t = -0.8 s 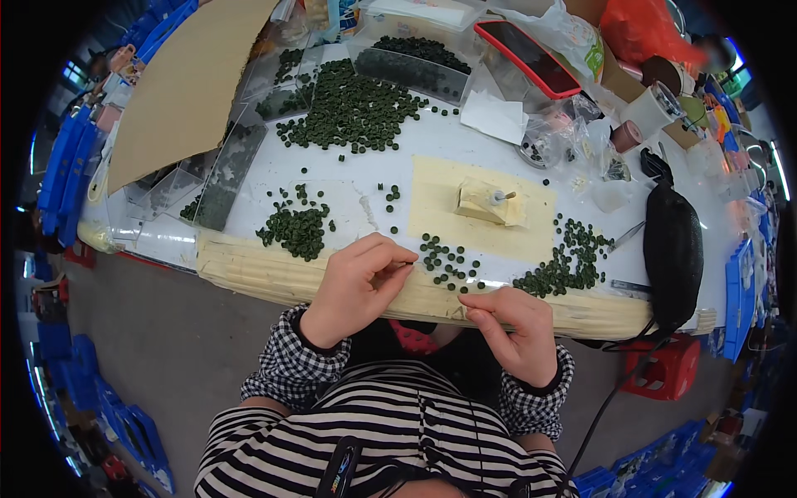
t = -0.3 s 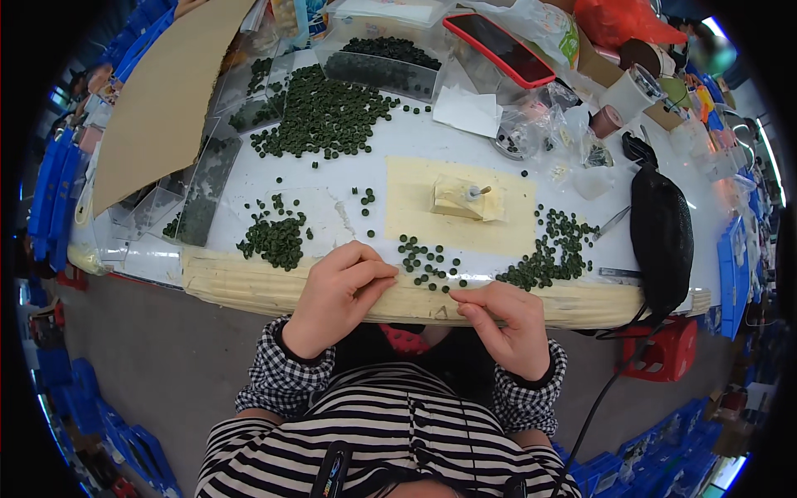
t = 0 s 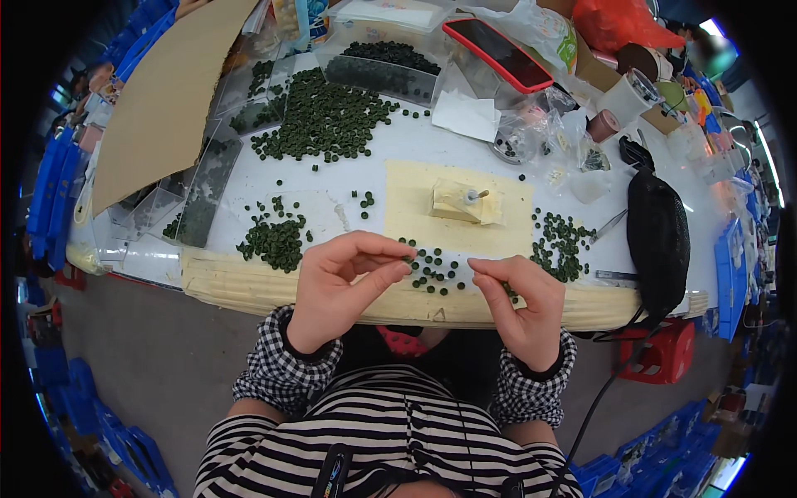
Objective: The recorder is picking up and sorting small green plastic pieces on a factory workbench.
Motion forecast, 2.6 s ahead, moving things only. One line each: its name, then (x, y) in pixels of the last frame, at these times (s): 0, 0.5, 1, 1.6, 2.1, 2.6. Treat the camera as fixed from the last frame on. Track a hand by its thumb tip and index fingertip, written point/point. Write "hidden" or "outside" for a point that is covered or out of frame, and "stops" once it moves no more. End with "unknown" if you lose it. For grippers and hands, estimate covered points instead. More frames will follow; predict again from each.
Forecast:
small green plastic piece: (408, 260) (438, 235) (433, 231) stops
thin needle applicator: (482, 194) (482, 194) (482, 194) (504, 209) (457, 230) (454, 228)
left hand: (399, 267)/(406, 250) (423, 238)/(443, 221) (416, 233)/(438, 218) (411, 223)/(435, 220) (413, 224)/(439, 230) (415, 220)/(438, 229)
right hand: (479, 279)/(476, 265) (454, 258)/(453, 239) (496, 221)/(503, 200) (514, 214)/(521, 203) (468, 219)/(468, 211) (464, 218)/(466, 212)

